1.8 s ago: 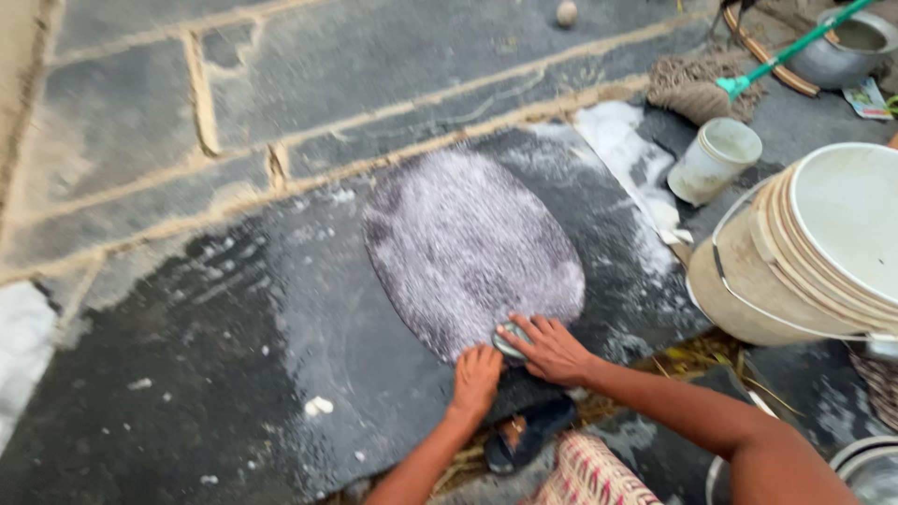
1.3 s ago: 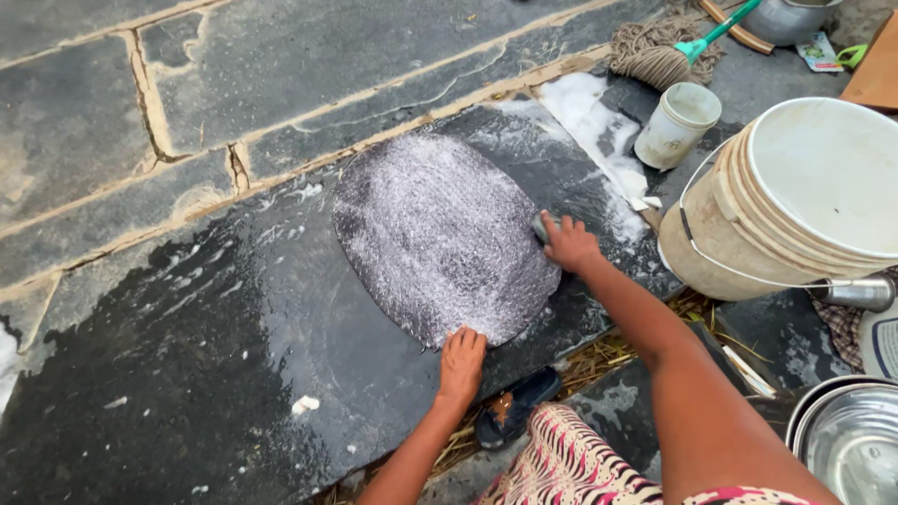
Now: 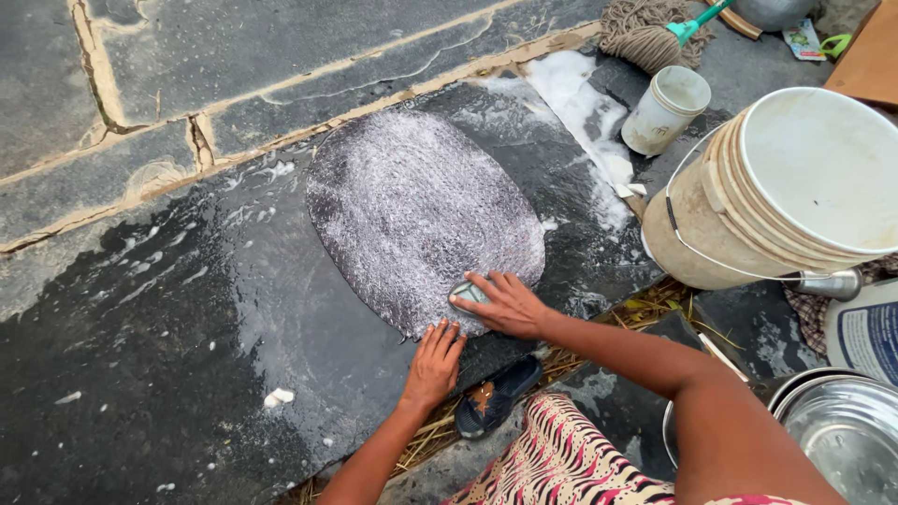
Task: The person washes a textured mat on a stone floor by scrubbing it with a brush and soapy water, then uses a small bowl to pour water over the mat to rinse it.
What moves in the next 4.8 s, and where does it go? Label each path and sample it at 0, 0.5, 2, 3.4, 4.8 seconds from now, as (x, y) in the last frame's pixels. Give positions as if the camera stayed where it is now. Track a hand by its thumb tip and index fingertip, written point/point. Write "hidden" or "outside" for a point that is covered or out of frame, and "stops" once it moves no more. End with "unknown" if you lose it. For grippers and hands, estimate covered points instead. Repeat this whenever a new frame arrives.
grey-green scrub brush: (471, 296) (472, 300) (510, 231) (511, 236) (503, 248)
left hand: (453, 357)/(461, 335) (453, 358)/(462, 336) (453, 333)/(451, 308) (467, 341)/(452, 304) (466, 344)/(450, 306)
right hand: (482, 318)/(454, 295) (487, 320)/(456, 302) (508, 257)/(491, 227) (511, 260)/(503, 221) (508, 273)/(494, 233)

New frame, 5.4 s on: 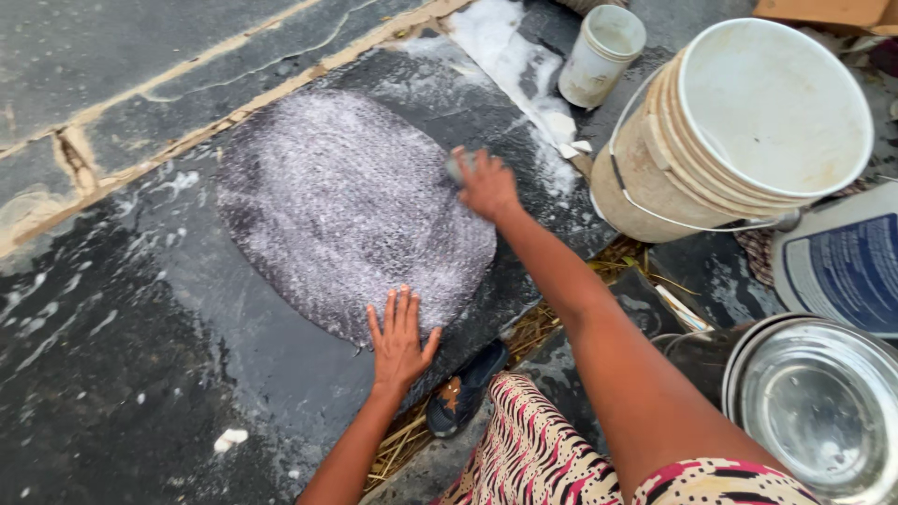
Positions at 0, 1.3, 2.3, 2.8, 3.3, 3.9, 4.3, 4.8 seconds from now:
grey-green scrub brush: (462, 168) (446, 266) (445, 256) (444, 258) (438, 262) (436, 210) (418, 274) (420, 230)
left hand: (436, 327)/(412, 292) (419, 331)/(407, 305) (348, 334)/(342, 343) (369, 336)/(364, 346) (394, 348)/(388, 355) (391, 343)/(379, 329) (393, 350)/(371, 321) (386, 334)/(368, 314)
right hand: (465, 193)/(460, 150) (456, 291)/(433, 256) (457, 279)/(429, 240) (454, 281)/(427, 241) (449, 283)/(418, 247) (443, 234)/(431, 197) (428, 297)/(409, 264) (427, 253)/(405, 213)

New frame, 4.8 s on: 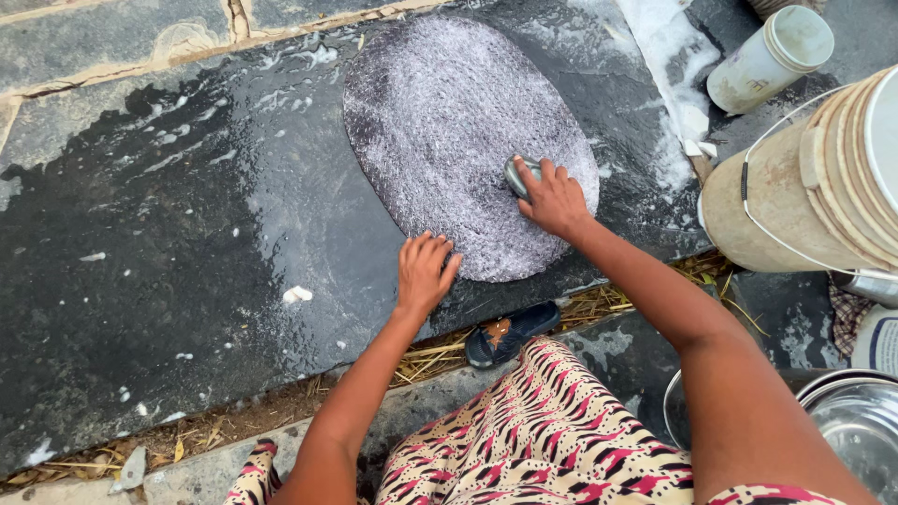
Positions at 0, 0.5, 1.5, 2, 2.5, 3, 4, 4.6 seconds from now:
oval purple-grey textured mat: (470, 147) (469, 148) (468, 146) (469, 150) (486, 159) (467, 127) (469, 132) (468, 137)
grey-green scrub brush: (525, 178) (528, 178) (503, 212) (483, 262) (503, 265) (567, 167) (551, 195) (489, 218)
left hand: (458, 261)/(450, 238) (472, 251)/(474, 224) (468, 260)/(452, 222) (399, 231)/(412, 205) (394, 209)/(403, 194) (458, 268)/(457, 268) (369, 188)/(357, 195) (431, 255)/(416, 263)
right hand: (523, 202)/(518, 157) (528, 207)/(520, 157) (507, 239)/(493, 193) (502, 278)/(467, 253) (524, 289)/(487, 252) (577, 192)/(561, 147) (554, 218)/(546, 173) (489, 243)/(495, 196)

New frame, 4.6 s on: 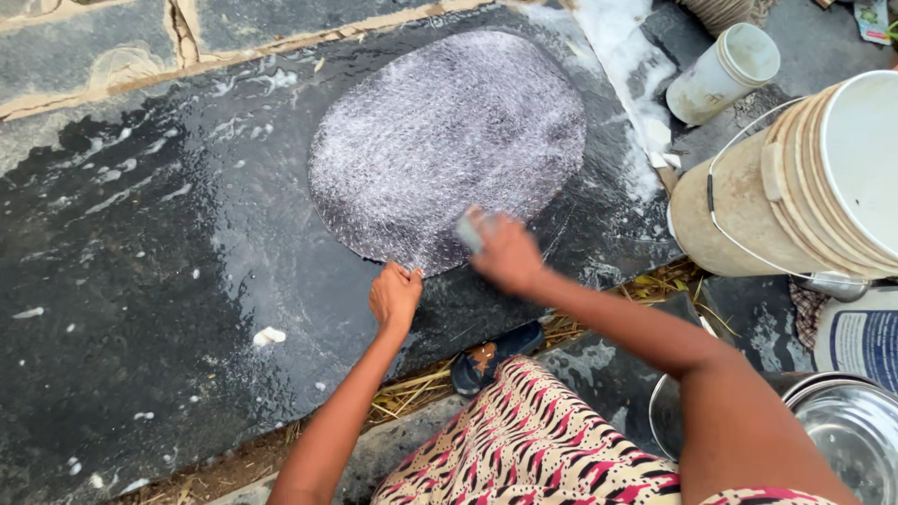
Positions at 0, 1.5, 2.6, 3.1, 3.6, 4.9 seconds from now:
oval purple-grey textured mat: (448, 151) (450, 145) (457, 153) (456, 160) (459, 194) (394, 183)
grey-green scrub brush: (474, 231) (580, 176) (482, 226) (543, 205) (559, 206) (348, 222)
left hand: (418, 272)/(404, 281) (433, 271)/(419, 280) (443, 284)/(428, 248) (448, 270)/(445, 269) (476, 290)/(472, 289) (365, 298)/(324, 280)
right hand: (476, 257)/(479, 210) (566, 200)/(587, 166) (486, 251)/(476, 205) (534, 191)/(562, 170) (545, 202)/(565, 179) (364, 239)/(332, 222)

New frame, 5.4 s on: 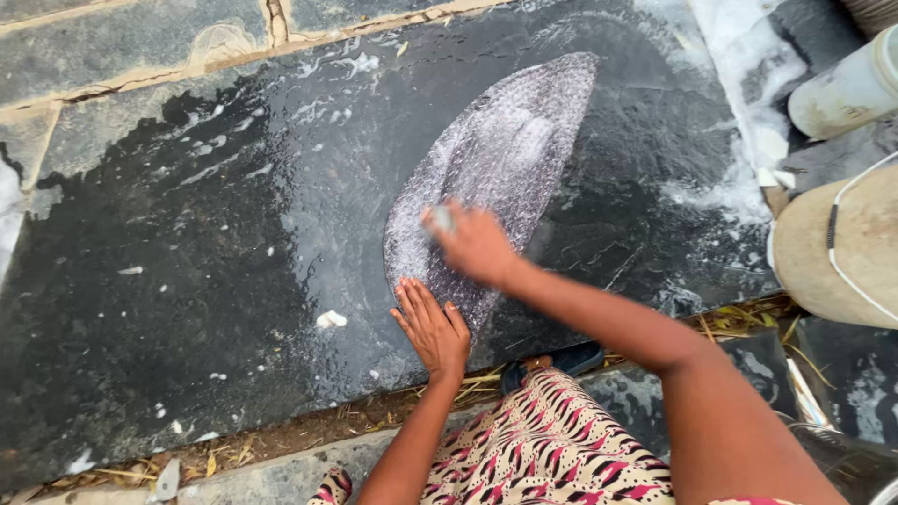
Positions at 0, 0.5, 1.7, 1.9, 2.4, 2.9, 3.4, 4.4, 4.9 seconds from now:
oval purple-grey textured mat: (491, 189) (484, 203) (491, 206) (495, 219) (525, 231) (523, 258) (516, 248) (527, 250) (540, 256)
grey-green scrub brush: (443, 220) (510, 140) (474, 196) (462, 177) (509, 259) (657, 179) (512, 191) (524, 140) (533, 163)
left hand: (447, 304)/(412, 281) (444, 307)/(412, 283) (464, 291)/(452, 272) (542, 303)/(551, 282) (521, 358)/(537, 348) (487, 321)/(486, 313) (380, 278)/(363, 257) (403, 273)/(388, 256) (418, 283)/(430, 277)
right hand: (454, 241)/(428, 221) (507, 166)/(495, 126) (475, 224)/(477, 165) (469, 207)/(466, 150) (506, 288)/(500, 253) (632, 189)/(660, 153) (516, 205)/(499, 203) (512, 162)/(512, 108) (528, 192)/(483, 156)

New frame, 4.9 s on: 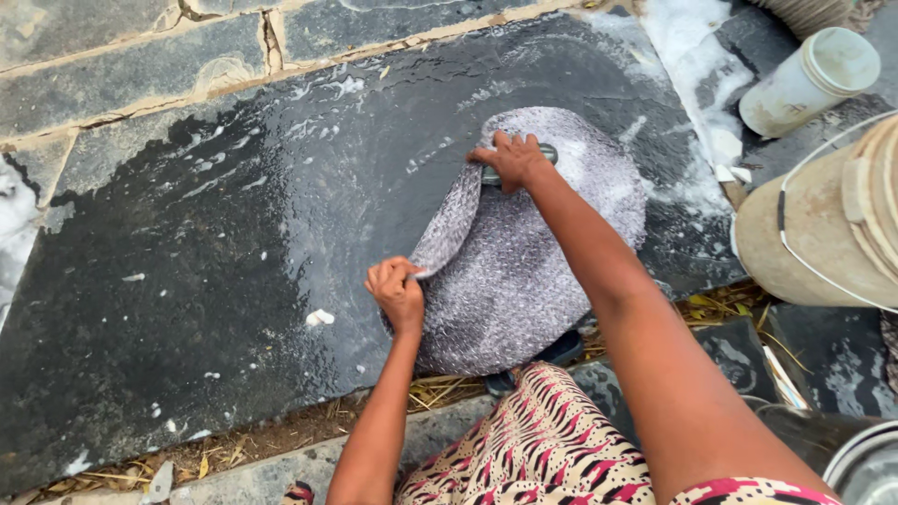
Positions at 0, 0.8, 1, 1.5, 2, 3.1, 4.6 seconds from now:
oval purple-grey textured mat: (522, 245) (478, 223) (474, 229) (495, 226) (512, 232) stops
grey-green scrub brush: (514, 164) (563, 255) (565, 238) (561, 213) (431, 305) (531, 160) (543, 173)
left hand: (409, 277)/(420, 270) (385, 276)/(396, 279) (383, 289)/(390, 289) (385, 282)/(379, 221) (404, 342)/(392, 272) (415, 336)/(394, 266) (419, 334)/(396, 265)
right hand: (510, 191)/(467, 160) (567, 273)/(534, 226) (568, 265)/(558, 217) (551, 237)/(556, 190) (446, 331)/(415, 294) (515, 180)/(532, 135) (538, 194)/(541, 169)

